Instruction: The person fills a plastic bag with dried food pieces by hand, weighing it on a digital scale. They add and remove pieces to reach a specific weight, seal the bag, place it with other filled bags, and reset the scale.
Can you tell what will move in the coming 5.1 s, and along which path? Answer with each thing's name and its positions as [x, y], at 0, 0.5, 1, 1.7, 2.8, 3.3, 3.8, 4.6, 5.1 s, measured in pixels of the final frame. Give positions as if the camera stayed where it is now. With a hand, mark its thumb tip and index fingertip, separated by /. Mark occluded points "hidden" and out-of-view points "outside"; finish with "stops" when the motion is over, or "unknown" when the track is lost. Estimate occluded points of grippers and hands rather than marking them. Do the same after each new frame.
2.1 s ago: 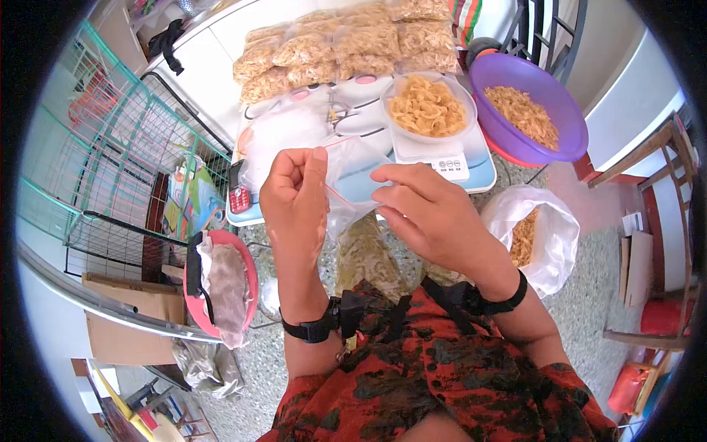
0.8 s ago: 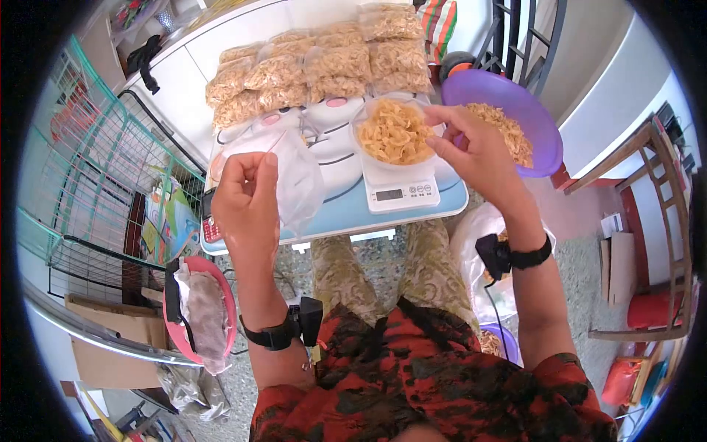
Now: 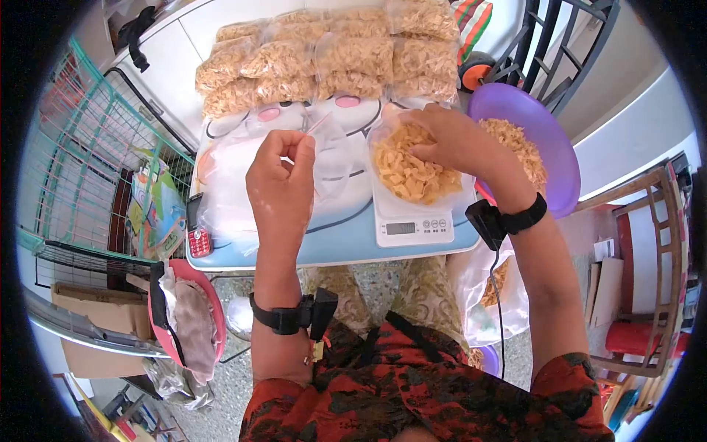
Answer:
clear plastic zip bag: [329, 161] [330, 166] [329, 175] [341, 177] [339, 182] [340, 183] [327, 180] [339, 177] [335, 199]
handful of dried yellow food strips: hidden [435, 126] hidden hidden hidden hidden [440, 121] [419, 86] [322, 168]
left hand: [307, 141]/[305, 146] [308, 147]/[307, 154] [305, 157]/[303, 162] [317, 156]/[314, 163] [313, 158]/[313, 164] [312, 160]/[310, 166] [292, 158]/[292, 163] [317, 160]/[312, 167] [312, 159]/[317, 164]
right hand: [415, 149]/[411, 123] [442, 128]/[435, 115] [436, 151]/[432, 126] [424, 159]/[420, 130] [438, 162]/[431, 132] [430, 159]/[422, 134] [441, 125]/[444, 106] [428, 93]/[433, 79] [348, 181]/[339, 161]

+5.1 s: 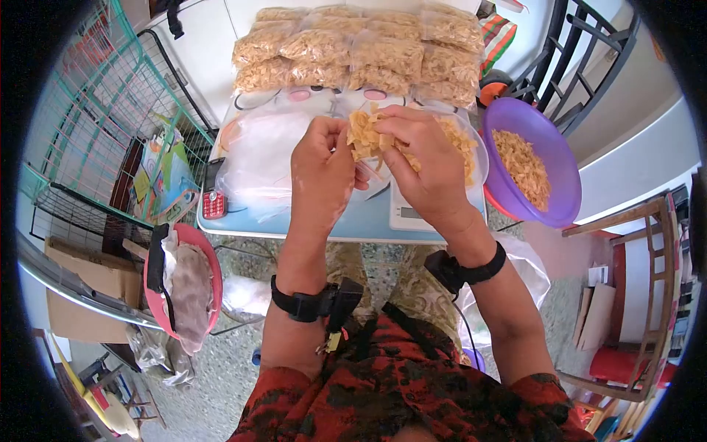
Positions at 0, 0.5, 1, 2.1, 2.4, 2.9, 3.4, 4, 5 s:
clear plastic zip bag: [368, 166] [359, 169] [346, 170] [316, 150] [335, 148] [345, 146] [343, 149] [347, 155] [344, 156]
handful of dried yellow food strips: [367, 130] [359, 146] [348, 148] [313, 171] [329, 173] [336, 173] [335, 177] [345, 183] [344, 183]
left hand: [353, 126]/[355, 133] [340, 122]/[344, 132] [326, 126]/[329, 132] [284, 121]/[285, 111] [312, 127]/[309, 117] [325, 127]/[322, 117] [324, 128]/[322, 120] [324, 133]/[322, 124] [326, 134]/[321, 125]
right hand: [386, 146]/[384, 125] [381, 156]/[374, 139] [358, 151]/[358, 130] [472, 129]/[471, 118] [435, 171]/[423, 137] [426, 160]/[418, 142] [484, 122]/[481, 119] [459, 158]/[462, 129] [455, 156]/[455, 140]

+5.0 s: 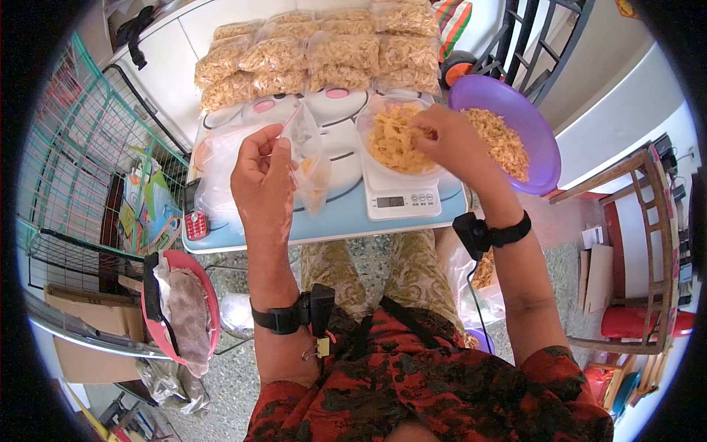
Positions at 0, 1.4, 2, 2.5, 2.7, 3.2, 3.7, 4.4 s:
clear plastic zip bag: [307, 156] [311, 156] [314, 154] [315, 156] [317, 155] [315, 172] [309, 174] [305, 175]
handful of dried yellow food strips: hidden hidden [436, 85] [423, 83] [382, 70] [306, 141] [305, 151] [305, 153]
right hand: [420, 138]/[417, 123] [423, 130]/[417, 114] [447, 91]/[438, 86] [436, 88]/[428, 83] [393, 78]/[383, 70] [317, 145]/[317, 127] [322, 158]/[322, 142] [323, 158]/[317, 123]

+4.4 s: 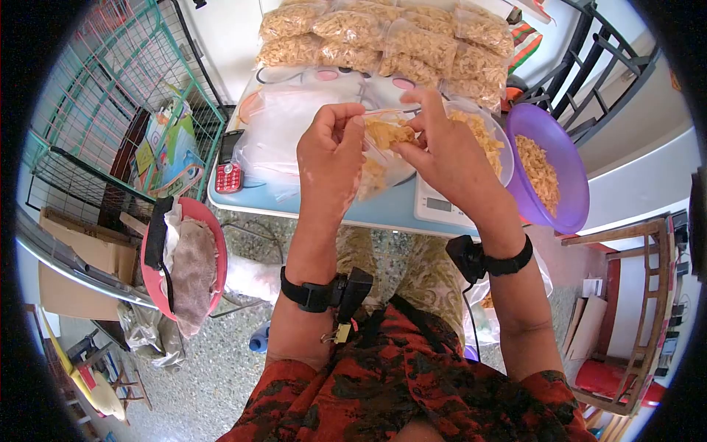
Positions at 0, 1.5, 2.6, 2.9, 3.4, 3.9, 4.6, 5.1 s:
clear plastic zip bag: [381, 156] [369, 137] [393, 135] [388, 135] [391, 136] stops
left hand: [361, 117]/[361, 111] [344, 105]/[342, 97] [376, 111]/[370, 101] [373, 112]/[366, 101] [373, 113]/[368, 101] [376, 114]/[369, 104] stops
right hand: [404, 144]/[407, 108] [453, 125]/[453, 111] [457, 132]/[465, 115] [458, 127]/[462, 121] [509, 119]/[509, 117] [504, 160]/[503, 134] [489, 159]/[485, 141] [484, 165]/[490, 132]

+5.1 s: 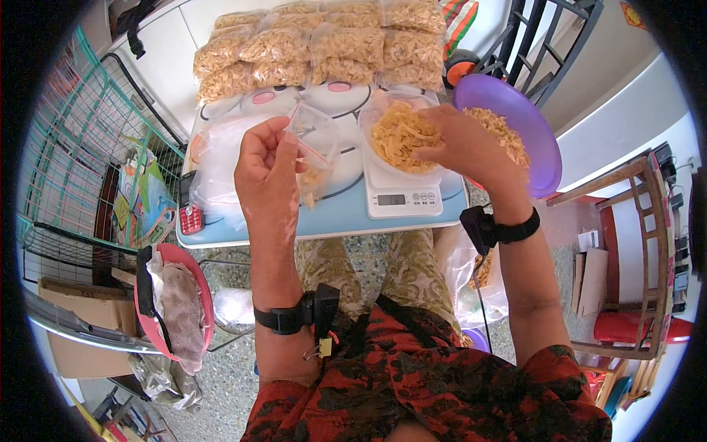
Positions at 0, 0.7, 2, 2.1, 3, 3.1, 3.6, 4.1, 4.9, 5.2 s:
clear plastic zip bag: [316, 151] [315, 152] [315, 152] [313, 153] [318, 155] [318, 155] [330, 162] [316, 175] [303, 180] [305, 183]
handful of dried yellow food strips: hidden [424, 111] hidden hidden [448, 88] [446, 87] [383, 68] [312, 150] [293, 153] [292, 153]
left hand: [292, 132]/[287, 121] [291, 130]/[287, 122] [291, 135]/[286, 124] [289, 136]/[285, 125] [297, 132]/[291, 124] [298, 132]/[292, 123] [306, 134]/[302, 124] [293, 141]/[291, 127] [281, 144]/[277, 130] [286, 143]/[282, 131]
right hand: [425, 150]/[424, 115] [429, 115]/[429, 105] [427, 156]/[413, 124] [425, 146]/[416, 124] [456, 85]/[449, 82] [455, 84]/[448, 82] [386, 78]/[393, 73] [329, 154]/[327, 142] [309, 165]/[308, 132] [301, 157]/[310, 143]

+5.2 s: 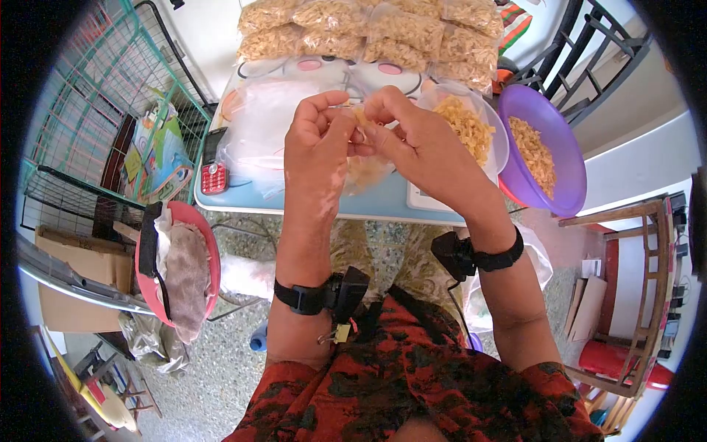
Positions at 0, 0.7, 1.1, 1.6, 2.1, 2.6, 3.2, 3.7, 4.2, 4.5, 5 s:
clear plastic zip bag: [366, 158] [361, 163] [348, 151] [352, 153] [346, 150] [346, 161] [350, 157] [345, 151] [348, 137] [362, 141] [355, 139]
left hand: [351, 112]/[346, 98] [344, 118]/[344, 103] [314, 114]/[314, 102] [313, 119]/[315, 106] [304, 120]/[305, 112] [323, 119]/[324, 109] [322, 114]/[318, 102] [325, 147]/[306, 147] [321, 118]/[309, 103] [339, 133]/[330, 105] [318, 109]/[320, 114]
right hand: [371, 130]/[379, 118] [369, 156]/[369, 152] [376, 129]/[354, 123] [382, 136]/[386, 127] [391, 120]/[399, 113] [354, 136]/[349, 132] [351, 121]/[357, 111] [358, 102]/[365, 109] [380, 122]/[387, 123] [376, 111]/[386, 104] [392, 103]/[395, 99]

